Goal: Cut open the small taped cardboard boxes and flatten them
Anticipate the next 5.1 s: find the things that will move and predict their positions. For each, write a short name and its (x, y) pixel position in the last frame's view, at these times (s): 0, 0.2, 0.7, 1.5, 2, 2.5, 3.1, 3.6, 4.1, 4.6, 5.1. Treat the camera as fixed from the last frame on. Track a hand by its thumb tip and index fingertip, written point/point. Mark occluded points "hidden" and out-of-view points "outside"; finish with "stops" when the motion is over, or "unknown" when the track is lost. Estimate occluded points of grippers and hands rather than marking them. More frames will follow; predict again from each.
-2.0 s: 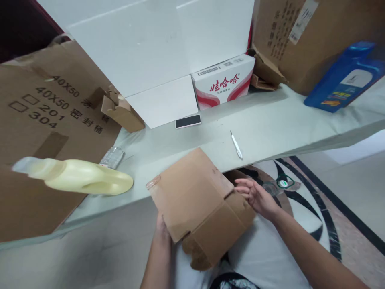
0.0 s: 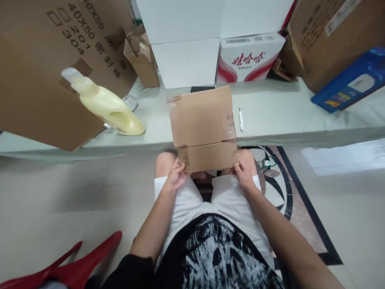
flattened small brown cardboard box: (203, 130) (209, 136) (256, 123) (287, 66) stops
left hand: (188, 163)/(185, 155) (203, 164)/(199, 160) (208, 167)/(207, 170) (207, 167)/(206, 172) (195, 163)/(201, 156) (189, 151)/(192, 140) (194, 146)/(203, 140) (202, 149)/(209, 141) (155, 148)/(161, 145) (148, 148)/(153, 143) (156, 145)/(162, 141)
right hand: (233, 163)/(230, 167) (224, 168)/(225, 171) (253, 147)/(249, 159) (248, 120)/(249, 112) (197, 168)/(192, 160) (183, 171)/(181, 152) (201, 158)/(201, 146) (197, 155)/(193, 141) (236, 151)/(236, 143) (240, 155)/(239, 151) (210, 104)/(208, 101)

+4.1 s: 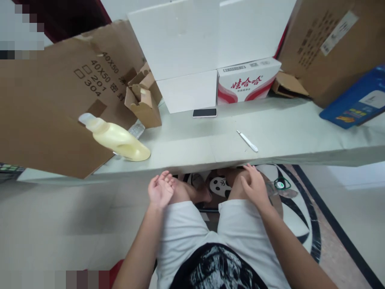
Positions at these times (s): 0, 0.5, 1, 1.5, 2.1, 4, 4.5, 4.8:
left hand: (159, 175)/(165, 172) (152, 175)/(158, 169) (160, 172)/(166, 167) (159, 171)/(161, 175) (161, 172)/(163, 172) (199, 185)/(204, 174) (193, 178)/(202, 169) (202, 187)/(218, 182)
right hand: (241, 176)/(241, 166) (247, 178)/(245, 173) (212, 127)/(210, 124) (204, 116)/(203, 115) (233, 164)/(225, 156) (195, 204)/(192, 187) (193, 207)/(196, 186) (196, 193)/(191, 178)

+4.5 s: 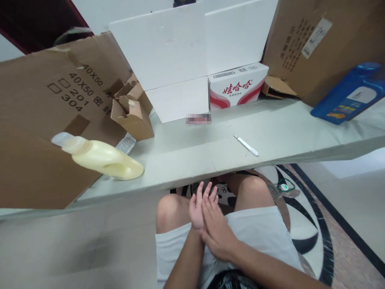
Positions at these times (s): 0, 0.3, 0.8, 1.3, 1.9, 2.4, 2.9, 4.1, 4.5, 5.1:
left hand: (195, 194)/(204, 182) (207, 204)/(223, 195) (193, 191)/(200, 179) (209, 199)/(217, 187) (207, 194)/(212, 181) (218, 199)/(228, 187) (212, 192)/(217, 181) (175, 178)/(187, 163) (174, 181)/(188, 166) (198, 200)/(236, 201)
right hand: (199, 230)/(199, 203) (201, 212)/(193, 194) (199, 245)/(197, 210) (209, 207)/(200, 192) (209, 239)/(209, 206) (225, 198)/(221, 184) (212, 211)/(205, 192) unknown

